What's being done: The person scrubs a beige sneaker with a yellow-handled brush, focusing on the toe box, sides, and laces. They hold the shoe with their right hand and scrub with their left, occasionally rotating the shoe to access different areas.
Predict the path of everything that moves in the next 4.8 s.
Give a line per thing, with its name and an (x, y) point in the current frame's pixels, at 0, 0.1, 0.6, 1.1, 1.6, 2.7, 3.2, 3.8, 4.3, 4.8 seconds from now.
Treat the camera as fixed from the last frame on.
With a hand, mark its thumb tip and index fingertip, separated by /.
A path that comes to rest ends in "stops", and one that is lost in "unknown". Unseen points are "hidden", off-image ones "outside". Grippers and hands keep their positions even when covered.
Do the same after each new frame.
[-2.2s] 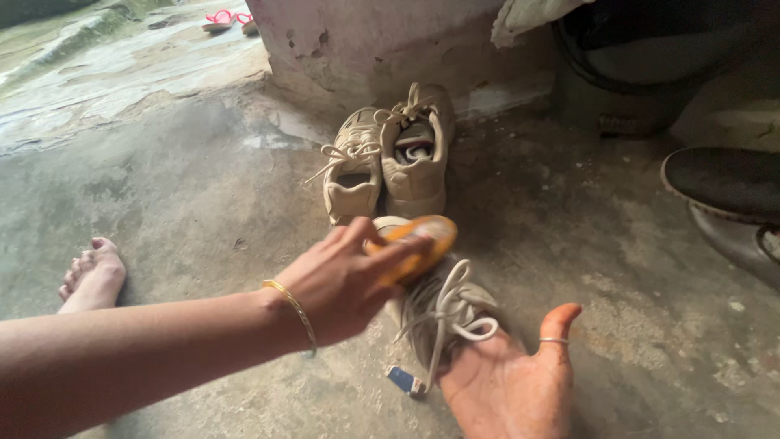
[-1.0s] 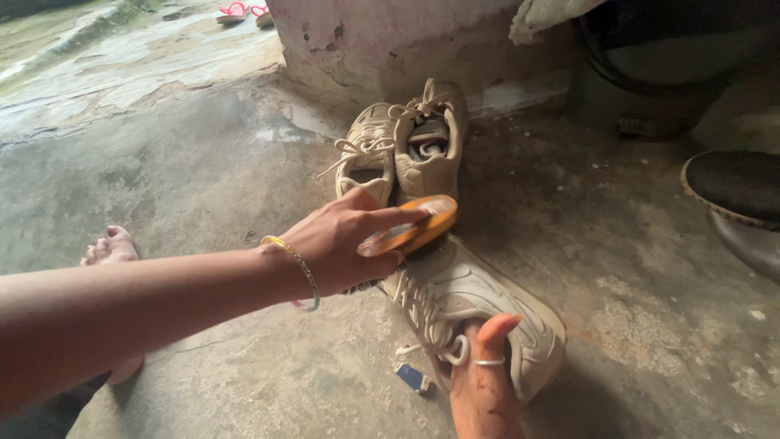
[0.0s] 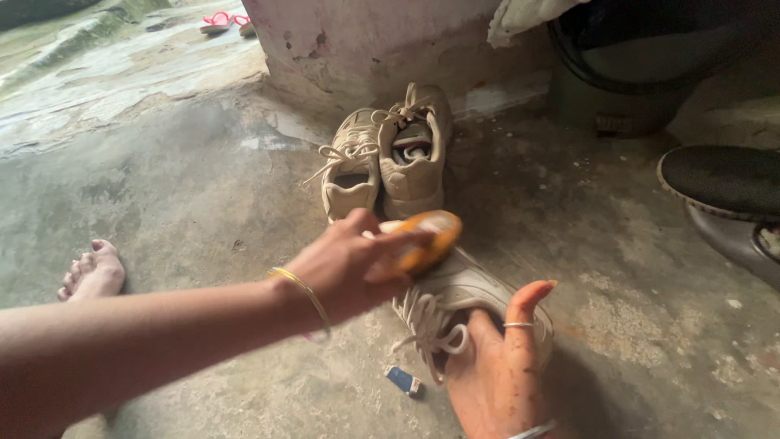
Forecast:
yellow-handled scrub brush: (414, 246) (397, 248) (378, 258) (373, 254) (385, 259) (366, 257) (371, 254) (373, 242) (362, 227) (360, 228)
beige sneaker: (463, 302) (455, 301) (437, 311) (430, 314) (436, 312) (435, 296) stops
left hand: (408, 287)/(438, 235) (393, 278)/(417, 224) (378, 291)/(390, 224) (372, 285)/(391, 228) (381, 294)/(410, 241) (371, 285)/(382, 218) (374, 278)/(392, 214) (368, 275)/(389, 219) (366, 252)/(372, 196) (372, 252)/(382, 193)
right hand: (550, 283)/(423, 281) (547, 277)/(418, 278) (561, 275)/(439, 272) (543, 271)/(428, 278) (541, 274)/(436, 273) (551, 277)/(445, 270) (538, 274)/(436, 271) (565, 296)/(444, 284) (576, 304)/(448, 286) (577, 299)/(446, 283)

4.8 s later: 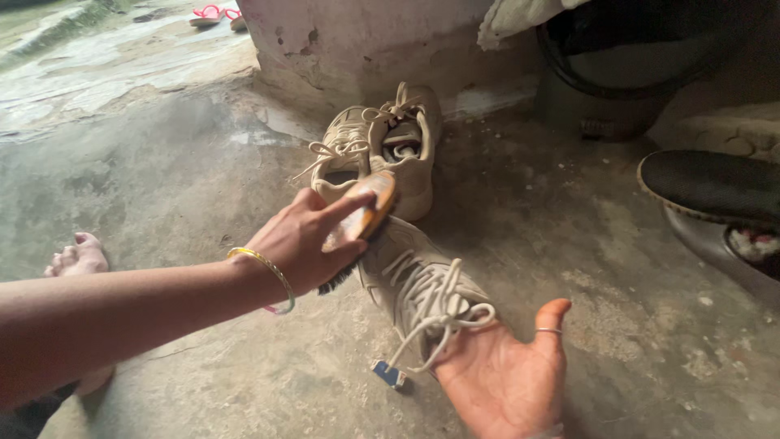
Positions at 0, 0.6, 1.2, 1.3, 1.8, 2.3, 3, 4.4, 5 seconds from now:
yellow-handled scrub brush: (358, 222) (366, 230) (383, 245) (419, 283) (363, 267) (407, 245) (413, 266) (416, 272) (421, 295)
beige sneaker: (427, 293) (427, 295) (438, 299) (440, 294) (445, 298) (450, 310) (448, 316) (439, 308) hidden
left hand: (370, 245)/(381, 188) (370, 259)/(382, 208) (387, 275)/(389, 228) (417, 321)/(442, 259) (378, 279)/(376, 234) (406, 284)/(420, 220) (365, 288)/(396, 302) (385, 284)/(402, 299) (410, 343)/(443, 289)
right hand: (567, 294)/(441, 278) (564, 294)/(437, 273) (559, 288)/(434, 267) (551, 284)/(444, 266) (442, 380)/(457, 334) (484, 309)/(468, 274) (473, 296)/(470, 282) (551, 266)/(473, 280) unknown

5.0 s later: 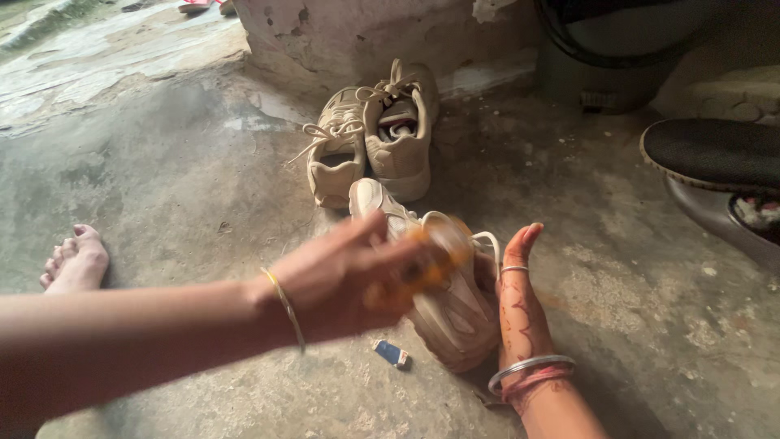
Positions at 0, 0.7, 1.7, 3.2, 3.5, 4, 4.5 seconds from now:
yellow-handled scrub brush: (418, 266) (437, 307) (434, 298) (375, 216) (448, 327) (445, 333) (439, 304)
left hand: (409, 314)/(441, 258) (406, 353)/(468, 316) (390, 332)/(448, 321) (375, 255)/(403, 216) (419, 357)/(483, 325) (411, 369)/(473, 332) (405, 331)/(449, 298)

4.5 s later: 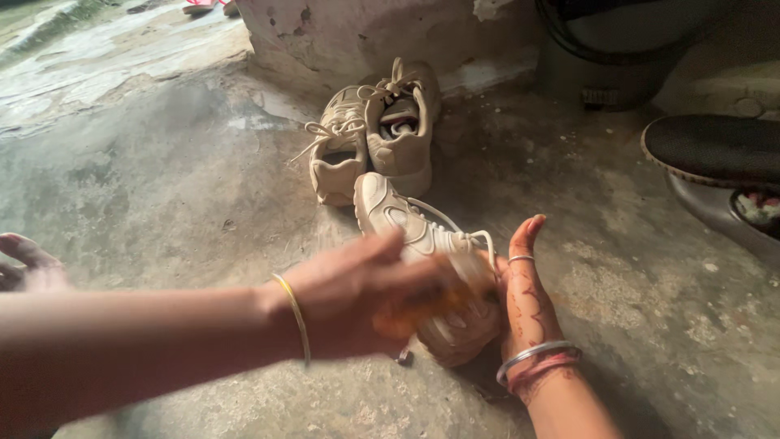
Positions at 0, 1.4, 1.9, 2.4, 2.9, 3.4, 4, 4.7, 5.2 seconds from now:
yellow-handled scrub brush: (433, 298) (378, 246) (342, 208) (396, 224) (437, 247) (353, 212) (339, 213) (339, 215) (335, 208)
beige sneaker: (427, 263) (449, 254) (439, 241) (447, 251) (427, 253) (433, 250) stops
left hand: (400, 325)/(442, 292) (392, 259)/(372, 207) (358, 199)/(334, 170) (411, 260)/(415, 193) (423, 293)/(453, 296) (368, 231)/(367, 190) (364, 218)/(345, 178) (365, 223)/(344, 179) (362, 217)/(350, 170)
right hand: (544, 219)/(447, 252) (496, 245)/(514, 262) (464, 290)/(528, 184) (474, 300)/(523, 194) (461, 303)/(482, 218) (464, 312)/(477, 212) (470, 308)/(480, 216) (473, 304)/(484, 219) (470, 297)/(481, 218)

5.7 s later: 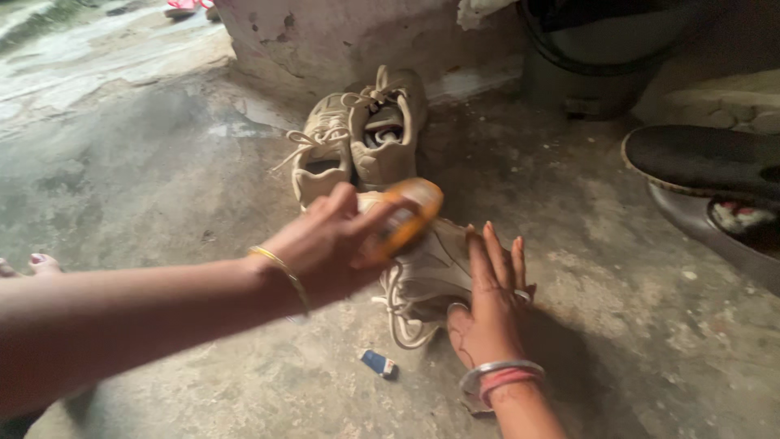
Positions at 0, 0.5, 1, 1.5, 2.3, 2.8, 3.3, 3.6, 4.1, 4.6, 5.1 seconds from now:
yellow-handled scrub brush: (396, 226) (423, 252) (425, 258) (428, 259) (356, 220) (383, 232) (349, 247) (351, 253) (370, 216) (370, 210) (431, 260)
beige sneaker: (424, 259) (421, 262) (419, 263) (417, 263) (420, 258) (423, 260) (445, 257) (446, 261) (444, 281) (442, 284) (449, 292)
left hand: (372, 269)/(394, 262) (409, 300)/(438, 241) (420, 317)/(441, 235) (426, 315)/(448, 235) (363, 254)/(367, 185) (376, 279)/(403, 242) (370, 248)/(350, 199) (371, 257)/(348, 208) (382, 236)/(372, 174) (349, 242)/(384, 228) (420, 289)/(456, 250)
right hand: (463, 316)/(473, 235) (463, 317)/(475, 227) (462, 313)/(472, 230) (461, 306)/(474, 230) (453, 301)/(473, 229) (459, 300)/(471, 231) (483, 250)/(495, 230) (455, 301)/(467, 265) (475, 256)/(490, 252) (481, 257)/(483, 270) (494, 262)/(488, 269)

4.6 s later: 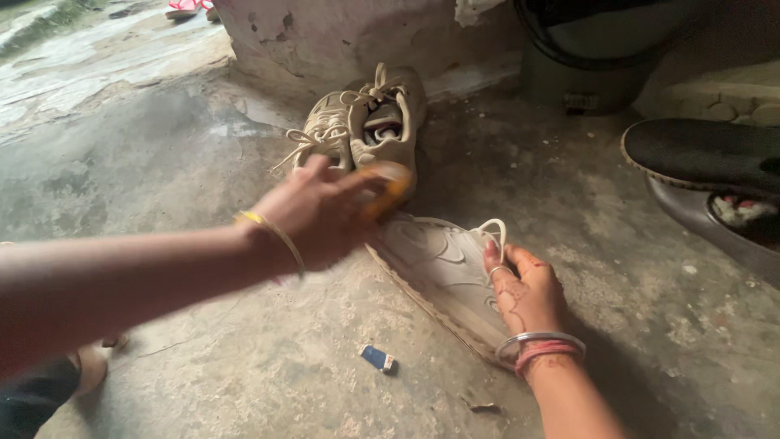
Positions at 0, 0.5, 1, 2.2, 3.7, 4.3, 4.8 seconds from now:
yellow-handled scrub brush: (372, 202) (433, 252) (431, 252) (413, 249) (379, 214) (362, 210) (387, 225)
left hand: (351, 235)/(386, 220) (423, 281)/(459, 241) (418, 280)/(457, 244) (404, 281)/(441, 236) (367, 243)/(376, 195) (359, 240)/(366, 183) (379, 264)/(410, 217)
right hand: (484, 249)/(485, 262) (496, 254)/(491, 261) (489, 250)/(485, 267) (490, 279)/(475, 278) (484, 261)/(471, 270) stops

